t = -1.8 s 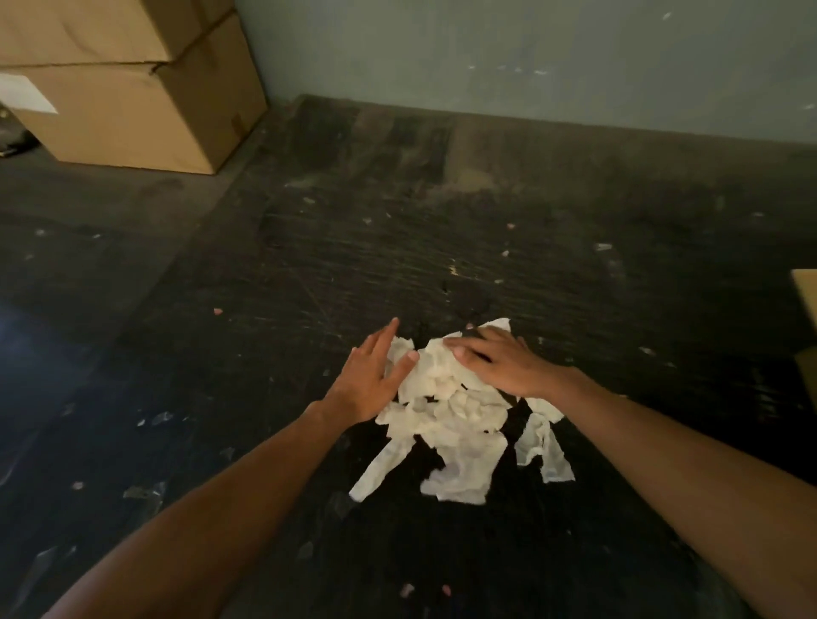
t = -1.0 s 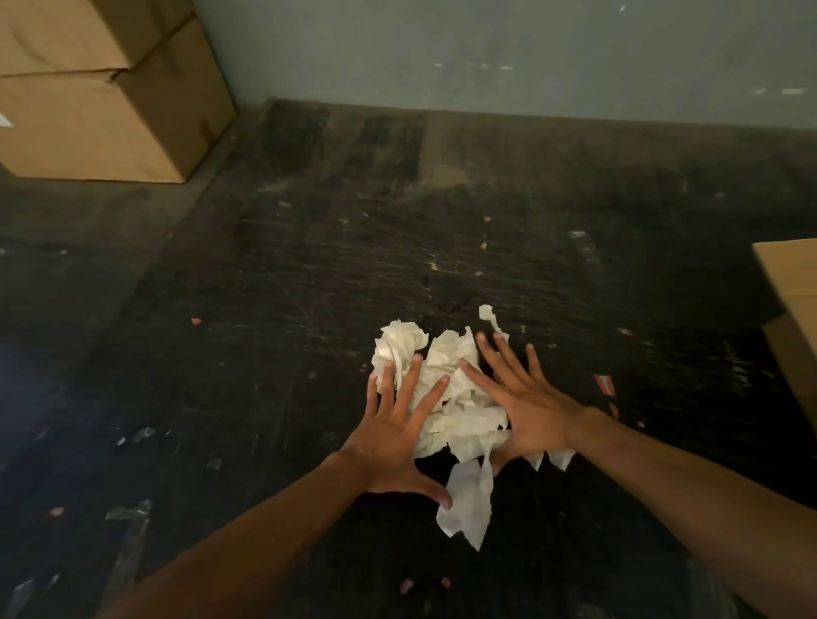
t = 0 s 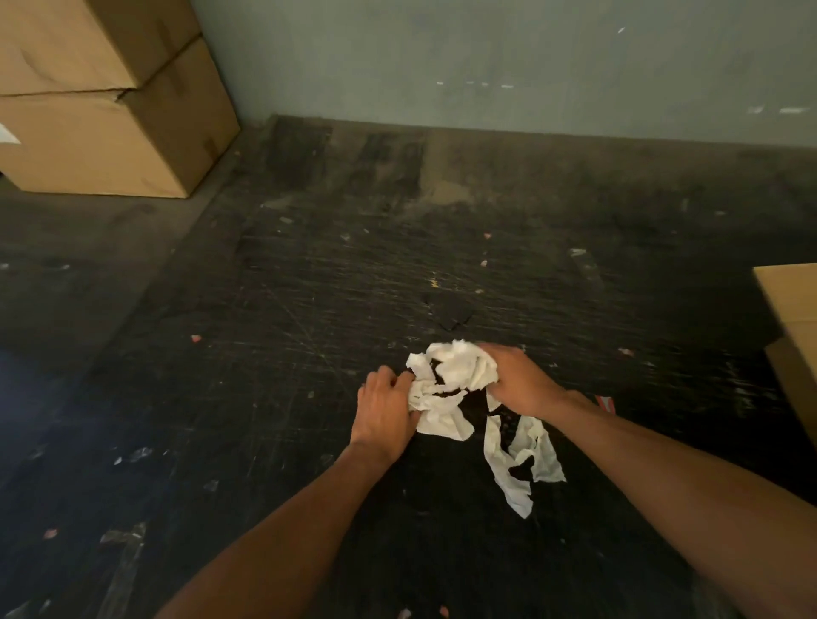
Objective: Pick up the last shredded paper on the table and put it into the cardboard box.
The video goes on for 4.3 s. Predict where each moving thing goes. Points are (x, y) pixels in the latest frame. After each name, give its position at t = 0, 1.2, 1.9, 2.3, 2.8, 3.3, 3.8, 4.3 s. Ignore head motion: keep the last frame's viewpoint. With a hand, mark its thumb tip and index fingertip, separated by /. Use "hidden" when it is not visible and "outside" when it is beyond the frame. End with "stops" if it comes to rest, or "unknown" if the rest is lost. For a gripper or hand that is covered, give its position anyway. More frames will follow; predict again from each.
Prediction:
small wad of white shredded paper: (431, 402) (448, 418) (468, 327) (471, 340) (457, 353) (442, 347) (627, 343) outside
large wad of white shredded paper: (470, 368) (463, 479) (454, 579) (459, 614) (450, 524) (562, 370) outside hidden
left hand: (419, 403)/(410, 367) (448, 425)/(453, 387) (465, 327)/(460, 304) (457, 342)/(462, 311) (445, 357)/(449, 324) (436, 348)/(431, 326) (632, 341)/(606, 307) outside
right hand: (481, 382)/(460, 352) (462, 511)/(461, 464) (474, 579)/(425, 504) (480, 597)/(435, 569) (454, 540)/(454, 511) (551, 401)/(565, 373) outside unknown

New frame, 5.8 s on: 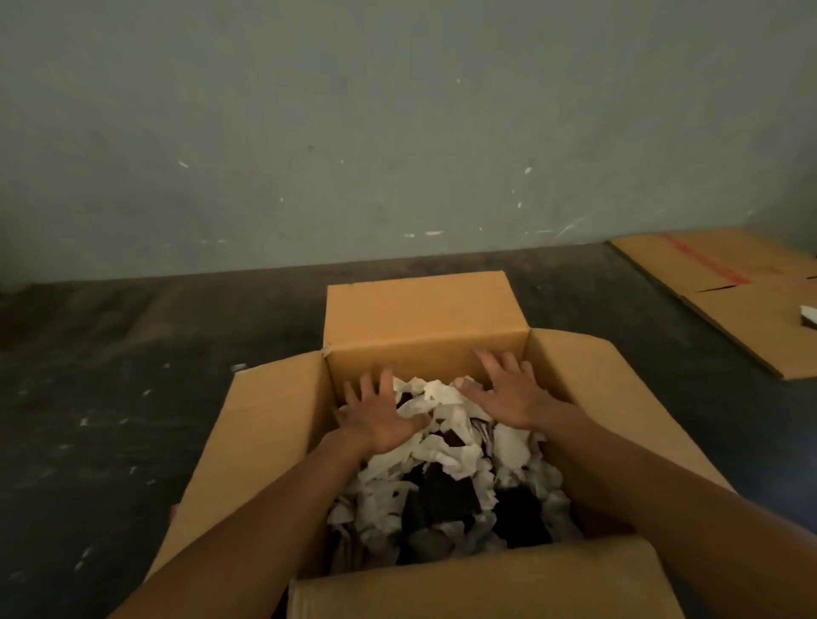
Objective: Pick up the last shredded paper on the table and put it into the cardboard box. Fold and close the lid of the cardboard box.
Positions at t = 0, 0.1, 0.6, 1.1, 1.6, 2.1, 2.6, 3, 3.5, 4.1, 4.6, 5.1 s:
cardboard box with red print and white label: (440, 453) (440, 453) (440, 453) (440, 453) (440, 453) (440, 453) (440, 453) (440, 453) (449, 484) (434, 491) (441, 487) (454, 499)
left hand: (434, 414)/(393, 362) (438, 428)/(404, 375) (434, 456)/(406, 413) (443, 495)/(416, 422) (442, 508)/(415, 419) (407, 535)/(421, 462) (391, 475)/(406, 420) (329, 491)/(303, 425) (329, 503)/(299, 436) (282, 506)/(266, 472) (140, 519)/(118, 488) (361, 556)/(369, 488)
right hand: (455, 382)/(471, 345) (452, 402)/(456, 370) (463, 445)/(466, 423) (449, 474)/(444, 420) (465, 488)/(461, 419) (520, 520)/(511, 500) (518, 521)/(488, 462) (606, 495)/(625, 448) (670, 525)/(750, 481) (518, 547)/(522, 493) (522, 553)/(522, 500) (522, 562)/(525, 503)

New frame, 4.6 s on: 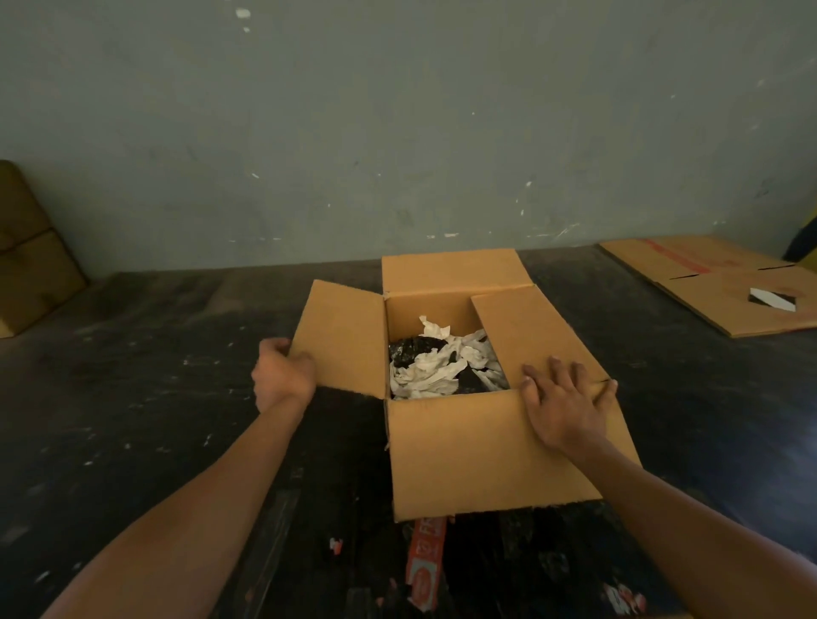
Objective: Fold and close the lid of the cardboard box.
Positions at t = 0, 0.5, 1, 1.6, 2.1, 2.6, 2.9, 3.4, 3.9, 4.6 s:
cardboard box with red print and white label: (470, 383) (481, 380) (485, 375) (483, 373) (483, 375) (478, 373) (481, 373) (475, 382) (478, 388) (429, 394)
left hand: (302, 353)/(284, 340) (439, 352)/(440, 327) (402, 367)/(409, 350) (397, 363)/(410, 345) (394, 353)/(407, 354) (402, 355)/(388, 346) (406, 334)/(382, 324) (402, 328)/(382, 318) (405, 327)/(375, 306) (350, 338)/(346, 324)
right hand: (527, 377)/(526, 362) (527, 381)/(528, 362) (592, 414)/(561, 374) (638, 413)/(600, 374) (592, 342)/(620, 321) (540, 348)/(545, 328) (528, 317)/(542, 306) (515, 264)/(532, 268) (544, 284)/(531, 288) (503, 313)/(493, 303)

